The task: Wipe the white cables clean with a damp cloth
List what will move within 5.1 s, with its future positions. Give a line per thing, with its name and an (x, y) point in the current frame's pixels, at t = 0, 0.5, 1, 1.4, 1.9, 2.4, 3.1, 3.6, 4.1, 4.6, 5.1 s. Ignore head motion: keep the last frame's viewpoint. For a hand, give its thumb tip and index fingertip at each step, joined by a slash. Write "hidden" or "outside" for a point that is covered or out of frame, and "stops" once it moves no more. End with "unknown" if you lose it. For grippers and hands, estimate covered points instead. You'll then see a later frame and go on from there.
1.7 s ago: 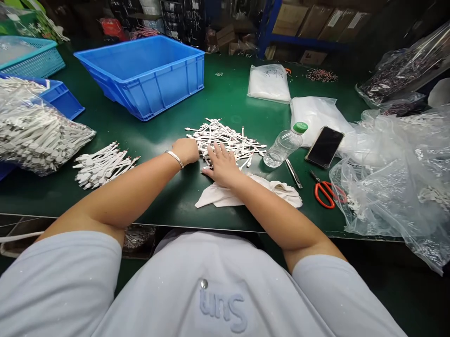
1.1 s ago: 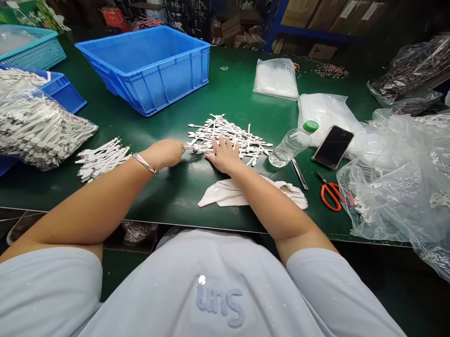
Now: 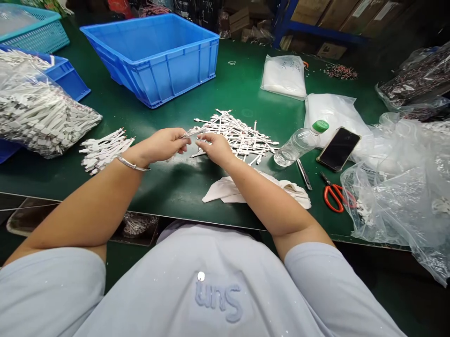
bunch of short white cables: (193, 135) (218, 154) (223, 141) (221, 153) (222, 161) (215, 151) (214, 147) (215, 159) (215, 161) stops
left hand: (189, 142)/(187, 149) (220, 145)/(224, 146) (225, 151)/(226, 152) (229, 157)/(232, 158) (223, 163)/(229, 167) (223, 153)/(221, 159) (225, 147)/(227, 148) (225, 146)/(227, 144) (219, 151)/(223, 146) stops
right hand: (196, 142)/(196, 138) (226, 152)/(215, 140) (234, 164)/(231, 134) (232, 164)/(222, 138) (227, 157)/(223, 156) (267, 142)/(265, 137) (220, 165)/(220, 162) (213, 168)/(213, 175) (217, 175)/(224, 175) (220, 175)/(226, 174) (222, 173)/(224, 177)

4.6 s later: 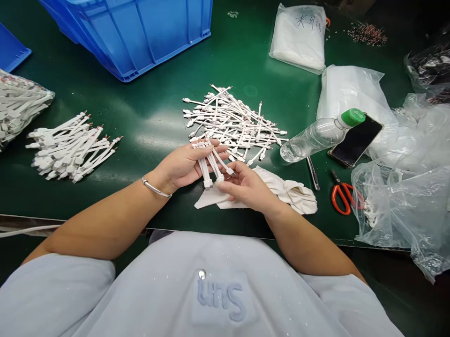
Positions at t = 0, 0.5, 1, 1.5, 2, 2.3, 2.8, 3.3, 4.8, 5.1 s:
right hand: (215, 183)/(222, 177) (218, 180)/(220, 181) (214, 179)/(223, 186) (209, 181)/(212, 183) (206, 190)/(208, 192) (207, 187)/(210, 193) (219, 175)/(221, 181) (222, 181)/(226, 180) (228, 168)/(238, 179) (230, 168)/(234, 175)

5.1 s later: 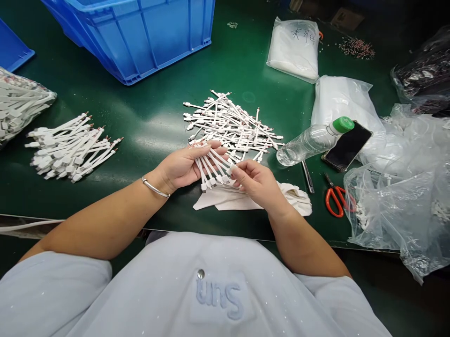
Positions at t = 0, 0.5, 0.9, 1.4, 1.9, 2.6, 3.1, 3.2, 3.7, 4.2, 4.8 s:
bunch of short white cables: (212, 167) (217, 172) (206, 160) (230, 187) (228, 171) (227, 167) (218, 174) stops
left hand: (209, 146)/(219, 144) (216, 150)/(223, 150) (225, 159)/(232, 154) (239, 221)/(243, 147) (206, 139)/(196, 125) (229, 160)/(235, 165) (237, 175)/(237, 175) (236, 173)/(237, 173) (230, 168)/(235, 174) (231, 169)/(234, 178) (231, 168)/(230, 167)
right hand: (229, 170)/(233, 177) (234, 157)/(233, 171) (244, 164)/(222, 187) (221, 192)/(215, 199) (218, 187)/(209, 188) (220, 184)/(215, 190) (212, 195)/(210, 203) (212, 193)/(210, 203) (219, 186)/(210, 199) (217, 182)/(207, 200) (217, 180)/(209, 200)

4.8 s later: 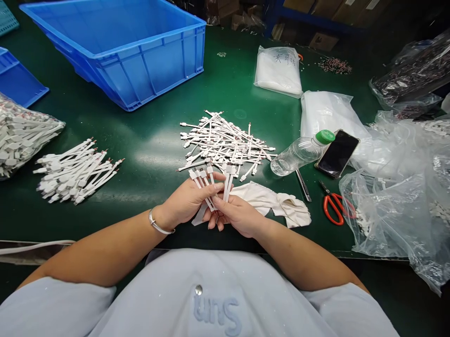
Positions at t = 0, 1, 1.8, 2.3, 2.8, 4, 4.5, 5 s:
bunch of short white cables: (212, 187) (217, 203) (217, 209) (216, 192) (218, 197) (230, 217) stops
white cloth: (259, 198) (259, 198) (259, 198) (259, 198) (259, 198) (265, 202) (272, 204) (277, 207)
left hand: (225, 183)/(225, 181) (232, 203)/(234, 197) (235, 215)/(234, 217) (234, 201)/(223, 205) (233, 218)/(227, 215) (219, 214)/(230, 214) (218, 219)/(229, 216) (219, 217)/(230, 214)
right hand: (212, 196)/(206, 215) (222, 186)/(218, 178) (222, 188)/(219, 185) (232, 180)/(224, 165) (238, 228)/(240, 232) (284, 197)/(287, 205) (354, 199)/(336, 200) (324, 221)/(310, 222)

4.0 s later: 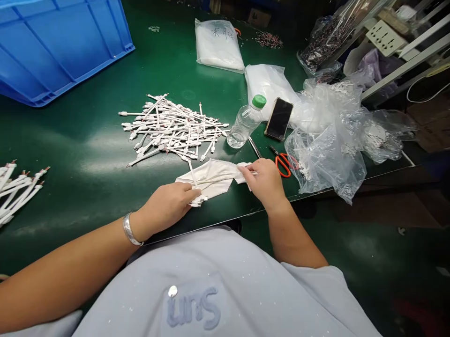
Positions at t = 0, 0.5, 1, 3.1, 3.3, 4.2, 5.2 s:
white cloth: (224, 175) (231, 176) (233, 176) (199, 187) (199, 187) (202, 181) (200, 181)
left hand: (185, 199)/(197, 197) (185, 204)/(197, 198) (186, 202)/(198, 196) (197, 210)/(189, 217) (189, 208)/(192, 208) (188, 208)/(197, 199) (188, 210)/(200, 197)
right hand: (240, 167)/(245, 174) (289, 153)/(280, 158) (272, 178)/(265, 183) unknown

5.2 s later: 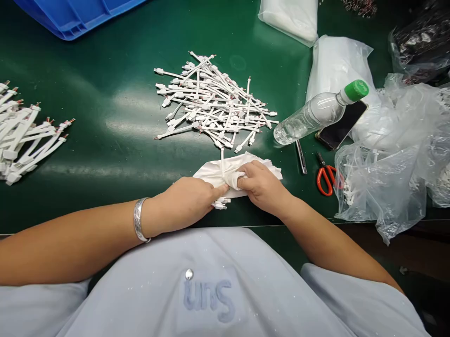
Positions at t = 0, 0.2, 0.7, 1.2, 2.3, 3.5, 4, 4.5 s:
bunch of short white cables: (220, 200) (221, 200) (221, 201) (225, 192) (211, 158) (199, 167) (203, 178) (207, 183)
left hand: (210, 202)/(225, 190) (209, 202)/(221, 192) (209, 201)/(223, 190) (215, 193)/(218, 189) (219, 175)/(211, 176) (206, 170)/(193, 180) (199, 177)/(199, 181) (194, 177)/(198, 182)
right hand: (243, 179)/(236, 189) (238, 179)/(234, 187) (238, 176)/(230, 185) (242, 157)/(234, 159) (248, 181)/(244, 175) (227, 177)/(215, 179) (240, 177)/(227, 180) (233, 179)/(226, 184)

